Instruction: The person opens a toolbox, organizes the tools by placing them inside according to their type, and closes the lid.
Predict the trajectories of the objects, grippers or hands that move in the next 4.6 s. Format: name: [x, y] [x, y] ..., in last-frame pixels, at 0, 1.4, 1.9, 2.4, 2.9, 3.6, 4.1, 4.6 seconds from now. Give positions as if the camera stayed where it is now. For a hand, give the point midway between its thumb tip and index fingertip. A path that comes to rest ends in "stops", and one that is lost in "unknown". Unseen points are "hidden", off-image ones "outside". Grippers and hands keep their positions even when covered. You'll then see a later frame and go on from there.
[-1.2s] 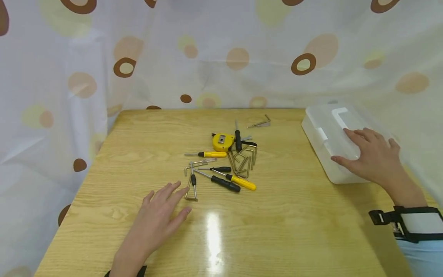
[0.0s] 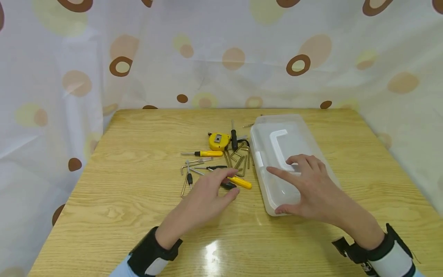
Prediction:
left hand: [244, 178] [258, 163] [258, 161] [254, 162] [255, 166] [254, 167] [253, 168] [253, 172]
right hand: [275, 189] [270, 197] [269, 195] [269, 194] [269, 193] [276, 192] [299, 177] [319, 161]

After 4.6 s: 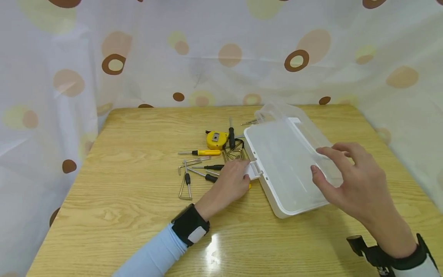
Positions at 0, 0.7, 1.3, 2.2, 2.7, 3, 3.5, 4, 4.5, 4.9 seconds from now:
white plastic toolbox with clear lid: [292, 165] [297, 163] [297, 163] [296, 153] [296, 153] [295, 152] [294, 152] [306, 150] [315, 148] [314, 147]
left hand: [252, 171] [257, 166] [286, 208] [271, 184] [272, 184] [270, 183] [215, 179] [175, 191] [204, 179] [215, 180]
right hand: [320, 159] [366, 142] [352, 150] [397, 164] [390, 177] unknown

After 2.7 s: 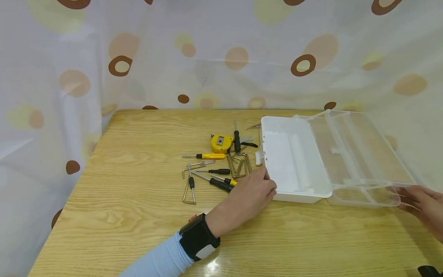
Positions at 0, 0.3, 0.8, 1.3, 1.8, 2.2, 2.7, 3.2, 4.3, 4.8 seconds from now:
white plastic toolbox with clear lid: [302, 158] [302, 157] [302, 158] [313, 155] [323, 153] stops
large black screwdriver: [219, 184] [219, 184] [219, 184] [219, 184] [219, 184] [222, 185] [220, 191] [220, 196] [256, 209] [265, 212]
left hand: [278, 189] [276, 188] [220, 183] [179, 195] [208, 183] [219, 184] [219, 186] [220, 191] [250, 203] [256, 207]

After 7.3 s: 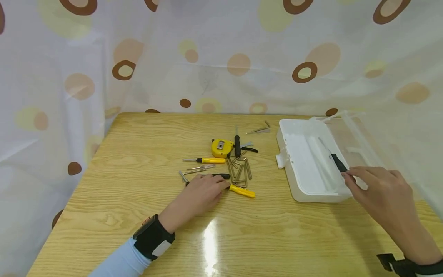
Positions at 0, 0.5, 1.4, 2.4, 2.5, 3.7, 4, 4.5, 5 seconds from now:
large yellow screwdriver: [235, 189] [229, 202] [253, 215] [262, 215] [266, 211] [352, 160] [347, 163] stops
left hand: [231, 187] [227, 198] [246, 212] [250, 210] [247, 209] [195, 200] [199, 200] [214, 189] [222, 179]
right hand: [346, 173] [328, 179] [282, 216] [280, 223] [284, 220] [359, 170] [353, 173] [350, 171] [338, 176]

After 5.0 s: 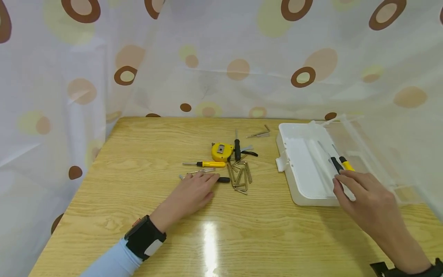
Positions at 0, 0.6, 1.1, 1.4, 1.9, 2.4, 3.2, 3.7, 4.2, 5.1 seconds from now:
slim black screwdriver: [220, 179] [218, 192] [221, 200] [232, 207] [249, 218] [256, 222] [257, 219] [298, 188] [347, 167] [342, 171]
left hand: [222, 182] [221, 189] [221, 197] [231, 205] [247, 214] [253, 218] [245, 212] [213, 200] [202, 202] [194, 169]
right hand: [337, 178] [317, 190] [304, 199] [295, 205] [269, 221] [265, 228] [275, 225] [314, 201] [356, 179] [352, 177]

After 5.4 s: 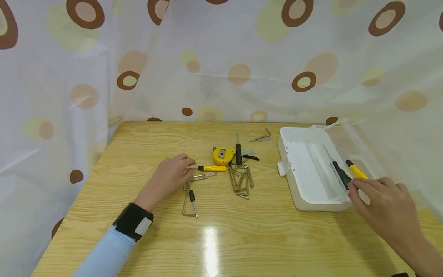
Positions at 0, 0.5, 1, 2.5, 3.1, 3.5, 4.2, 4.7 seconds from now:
small yellow screwdriver: [208, 168] [209, 169] [212, 170] [271, 226] [311, 185] [350, 166] [346, 169] [345, 169]
left hand: [201, 166] [209, 170] [211, 172] [262, 218] [229, 205] [200, 201] [201, 204] [203, 211]
right hand: [353, 184] [338, 190] [332, 193] [288, 241] [328, 200] [359, 179] [351, 177] [354, 178]

